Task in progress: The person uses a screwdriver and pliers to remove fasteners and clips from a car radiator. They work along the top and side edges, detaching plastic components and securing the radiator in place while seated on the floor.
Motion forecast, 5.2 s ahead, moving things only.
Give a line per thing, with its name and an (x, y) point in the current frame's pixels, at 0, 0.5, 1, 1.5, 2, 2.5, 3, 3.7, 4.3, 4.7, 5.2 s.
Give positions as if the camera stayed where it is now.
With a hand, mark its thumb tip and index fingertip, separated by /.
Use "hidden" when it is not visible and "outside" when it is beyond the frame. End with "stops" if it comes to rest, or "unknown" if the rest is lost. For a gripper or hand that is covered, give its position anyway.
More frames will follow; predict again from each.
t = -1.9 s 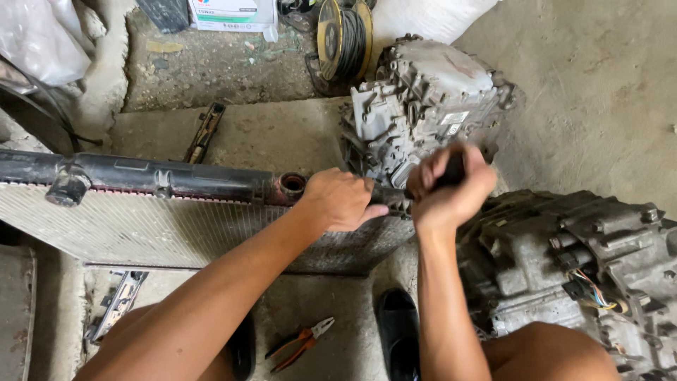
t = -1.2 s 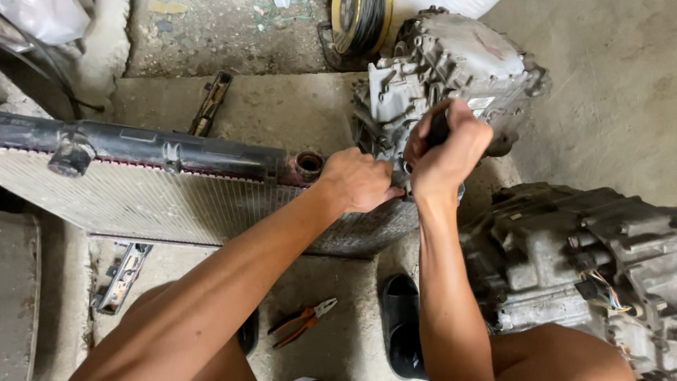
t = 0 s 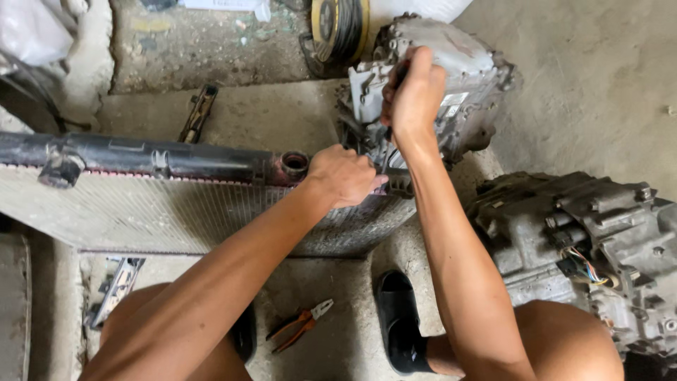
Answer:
car radiator with black plastic tank: (180, 201) (184, 204) (177, 204) (175, 204) (186, 196) (181, 196) (181, 196) (181, 183) (186, 182) (191, 186) (191, 175)
screwdriver with black and red handle: (391, 122) (414, 138) (408, 148) (398, 128) (402, 111) (467, 182) (447, 187) (428, 179) (425, 156) (440, 172) (454, 179)
left hand: (383, 179)/(351, 187) (390, 188)/(355, 188) (383, 194)/(353, 187) (381, 187)/(354, 185) (382, 187)/(348, 173) (348, 193)/(348, 165) (344, 192)/(347, 161) (345, 177)/(327, 147) (356, 180)/(335, 152) (374, 172)/(348, 146) (377, 156)/(350, 135)
right hand: (422, 48)/(401, 86) (459, 70)/(430, 103) (454, 89)/(424, 119) (433, 50)/(408, 88) (432, 28)/(419, 67) (457, 123)/(452, 156) (430, 175)/(433, 188) (411, 176)/(419, 186) (404, 146)/(409, 166) (427, 153)/(432, 143) (456, 158)/(480, 146)

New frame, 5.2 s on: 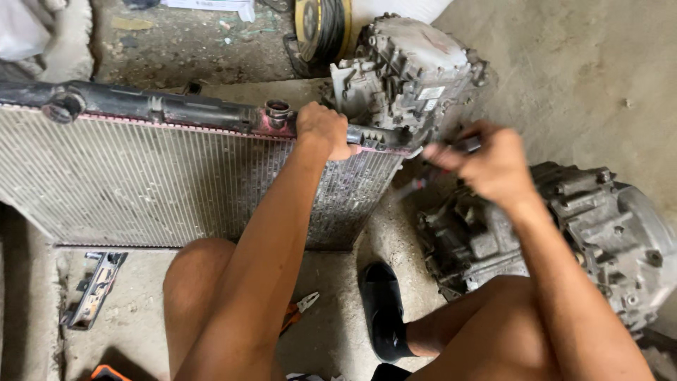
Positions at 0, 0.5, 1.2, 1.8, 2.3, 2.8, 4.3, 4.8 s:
screwdriver with black and red handle: (432, 173) (412, 197) (387, 182) (384, 177) (393, 189) (396, 148) (368, 99) (381, 119)
left hand: (360, 154)/(333, 133) (345, 152)/(341, 132) (342, 158)/(331, 131) (344, 160)/(333, 127) (355, 164)/(344, 128) (357, 163)/(336, 145) (366, 161)/(338, 153) (369, 169)/(336, 161)
right hand: (432, 152)/(455, 142) (423, 213)/(422, 194) (397, 208)/(397, 173) (393, 201)/(395, 193) (406, 223)/(391, 181) (387, 149)/(382, 146) (375, 28)/(364, 68) (400, 55)/(381, 85)

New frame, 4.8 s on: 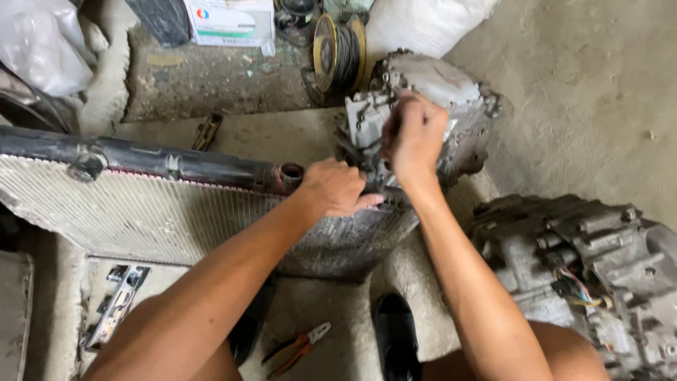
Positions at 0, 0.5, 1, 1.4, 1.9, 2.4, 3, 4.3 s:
screwdriver with black and red handle: (391, 153) (369, 163) (399, 165) (401, 170) (404, 173) (393, 163) (386, 148) (390, 155)
left hand: (381, 199)/(348, 190) (374, 204)/(349, 191) (355, 200)/(343, 193) (363, 202)/(347, 192) (359, 208)/(346, 201) (369, 227)/(348, 199) stops
right hand: (410, 94)/(392, 121) (354, 129)/(354, 151) (431, 107)/(411, 138) (428, 125)/(407, 157) (430, 137)/(415, 168) (414, 95)/(399, 131) (398, 71)/(393, 110) (402, 84)/(394, 114)

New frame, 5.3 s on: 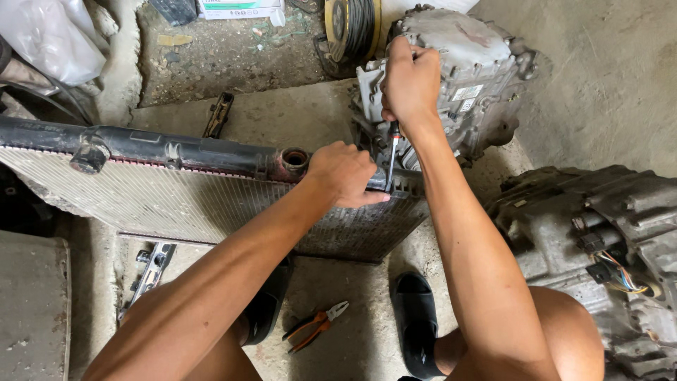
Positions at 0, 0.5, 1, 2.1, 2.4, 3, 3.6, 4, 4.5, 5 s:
left hand: (386, 202)/(358, 178) (377, 206)/(354, 176) (381, 201)/(353, 175) (374, 205)/(353, 175) (376, 203)/(356, 175) (376, 204)/(351, 178) (378, 205)/(357, 179) (369, 206)/(353, 175) stops

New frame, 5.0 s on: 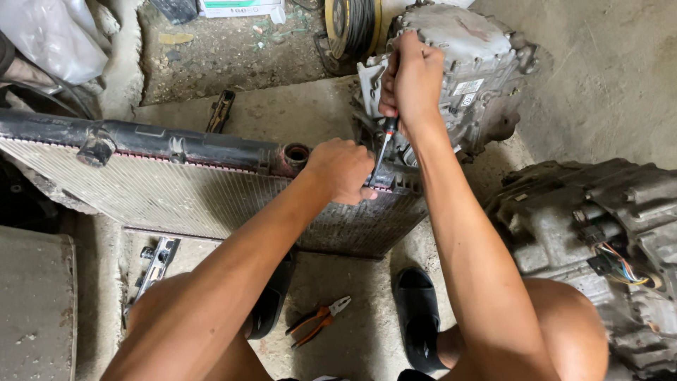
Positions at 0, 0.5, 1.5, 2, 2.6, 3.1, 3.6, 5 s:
car radiator with black plastic tank: (206, 190) (206, 190) (210, 188) (213, 191) (215, 194) (218, 193) (221, 192) (227, 192)
screwdriver with black and red handle: (392, 120) (385, 124) (392, 113) (371, 126) (365, 124) (368, 112) (370, 108) (393, 192)
left hand: (369, 199)/(355, 171) (355, 197)/(357, 169) (334, 177)/(348, 163) (333, 179)/(346, 158) (359, 179)/(334, 170) (365, 172)/(338, 160) (365, 136)/(314, 164) (366, 131)/(325, 151)
right hand: (401, 34)/(405, 72) (398, 36)/(393, 75) (412, 14)/(404, 62) (390, 45)/(382, 82) (377, 37)/(374, 77) (378, 27)/(376, 64) (359, 69)/(377, 85) (401, 204)/(412, 187)

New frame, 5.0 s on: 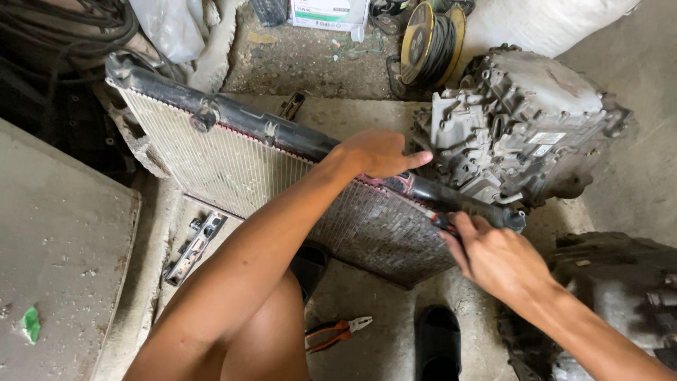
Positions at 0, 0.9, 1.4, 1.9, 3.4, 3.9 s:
car radiator with black plastic tank: (284, 185) (283, 184) (285, 182) (281, 181) (270, 174) (275, 175)
screwdriver with black and red handle: (444, 222) (412, 201) (461, 214) (435, 201) (544, 205) (517, 175)
left hand: (430, 157)/(382, 167) (429, 156)/(385, 165) (427, 151)/(384, 162) (421, 156)/(379, 166) (451, 235)/(436, 192) (489, 221)/(455, 205)
right hand: (451, 236)/(464, 222) (421, 213)/(428, 204) (462, 227)/(464, 202) (445, 217)/(446, 205) (524, 204)/(557, 193) (540, 129)/(516, 152)

